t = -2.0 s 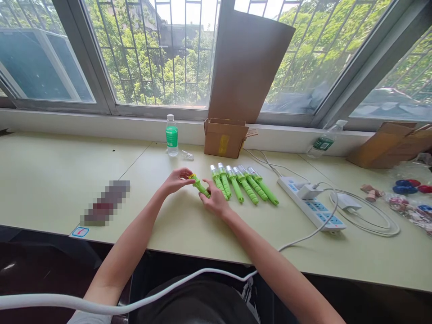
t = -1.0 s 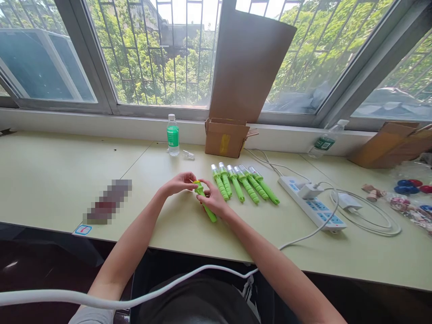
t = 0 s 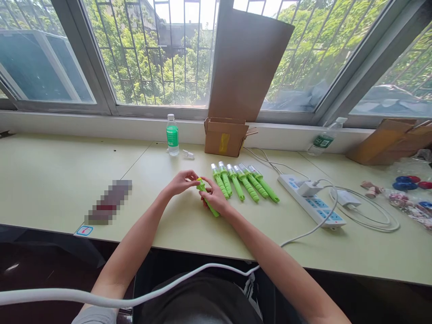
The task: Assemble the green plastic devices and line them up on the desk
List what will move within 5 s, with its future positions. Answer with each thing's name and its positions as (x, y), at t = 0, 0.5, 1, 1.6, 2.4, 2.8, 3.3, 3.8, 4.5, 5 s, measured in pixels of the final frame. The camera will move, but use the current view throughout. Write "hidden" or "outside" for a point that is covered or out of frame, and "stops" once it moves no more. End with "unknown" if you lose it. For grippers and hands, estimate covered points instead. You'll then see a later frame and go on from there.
green plastic device with yellow tip: (208, 198) (209, 197) (210, 196) (211, 195) (208, 193) (209, 193) (209, 193) (208, 187) stops

